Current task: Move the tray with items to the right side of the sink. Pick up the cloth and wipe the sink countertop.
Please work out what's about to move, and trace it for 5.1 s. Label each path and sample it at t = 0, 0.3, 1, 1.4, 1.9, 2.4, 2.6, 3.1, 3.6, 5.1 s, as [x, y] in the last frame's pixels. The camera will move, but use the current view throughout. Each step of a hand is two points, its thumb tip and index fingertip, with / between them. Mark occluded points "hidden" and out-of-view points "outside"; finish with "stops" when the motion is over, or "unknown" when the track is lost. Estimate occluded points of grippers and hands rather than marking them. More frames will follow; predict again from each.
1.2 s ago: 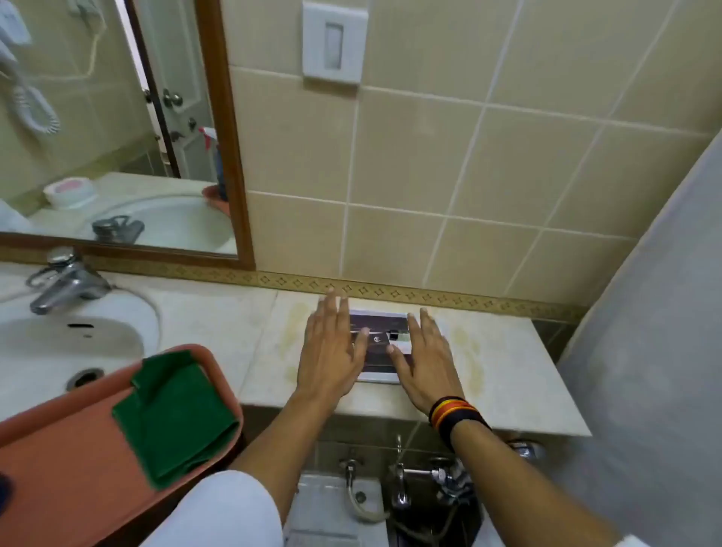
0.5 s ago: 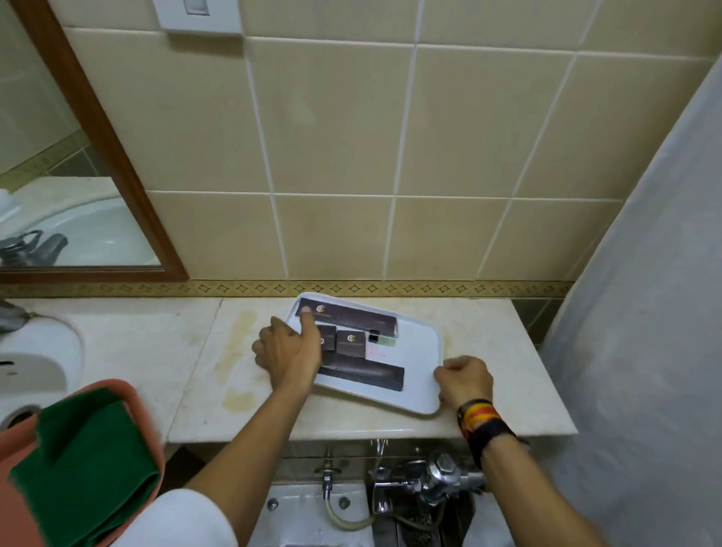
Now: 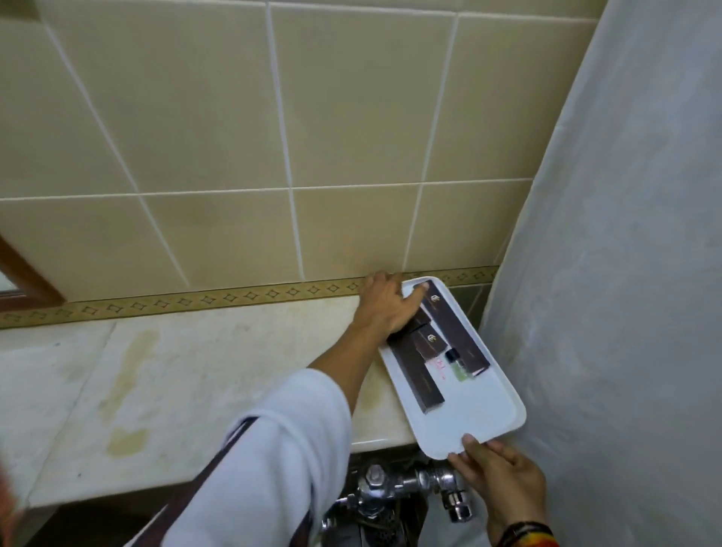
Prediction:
green cloth: outside outside outside outside outside [269, 420] [294, 416] [363, 379] [348, 375] [120, 387]
left hand: [424, 283]/[400, 280] [444, 309]/[434, 296] [6, 422]/outside outside outside [238, 390]/[246, 362] [233, 392]/[234, 359] [238, 394]/[241, 363] [236, 396]/[240, 362] [171, 366]/[170, 332]
right hand: [458, 446]/[472, 447] [445, 431]/[458, 444] [65, 462]/[77, 391] outside outside [271, 422]/[287, 384] [261, 396]/[280, 358] [344, 355]/[369, 334] [329, 350]/[348, 327] [308, 350]/[327, 339]

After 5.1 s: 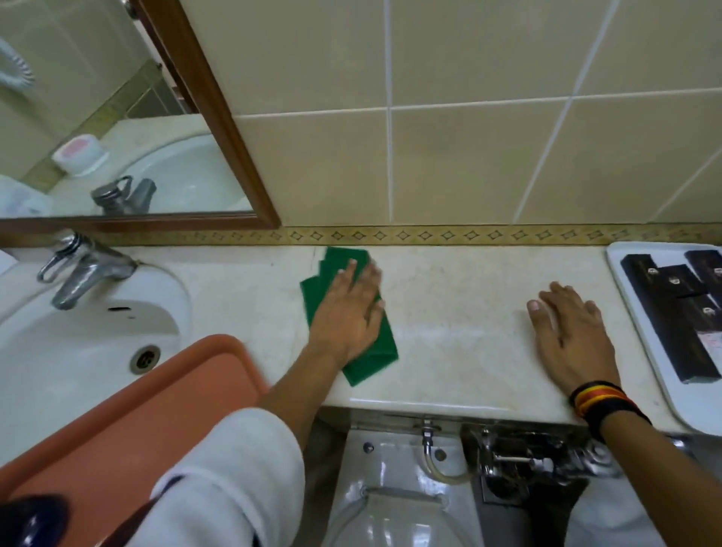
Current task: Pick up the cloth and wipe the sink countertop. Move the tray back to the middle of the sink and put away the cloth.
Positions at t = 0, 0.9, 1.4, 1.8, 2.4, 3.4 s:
white tray with toiletries: [688, 333] [688, 333] outside [615, 317] [491, 325] [466, 370]
green cloth: [349, 315] [338, 342] [360, 346] [360, 346] [341, 364] [153, 467]
left hand: [382, 300]/[375, 266] [351, 308]/[320, 284] [665, 265]/[616, 255] [516, 253]/[492, 275] [327, 289]/[329, 291] [141, 401]/[141, 365]
right hand: [537, 305]/[540, 294] [655, 368]/[675, 364] outside outside [556, 321]/[562, 308] [202, 443]/[221, 414]

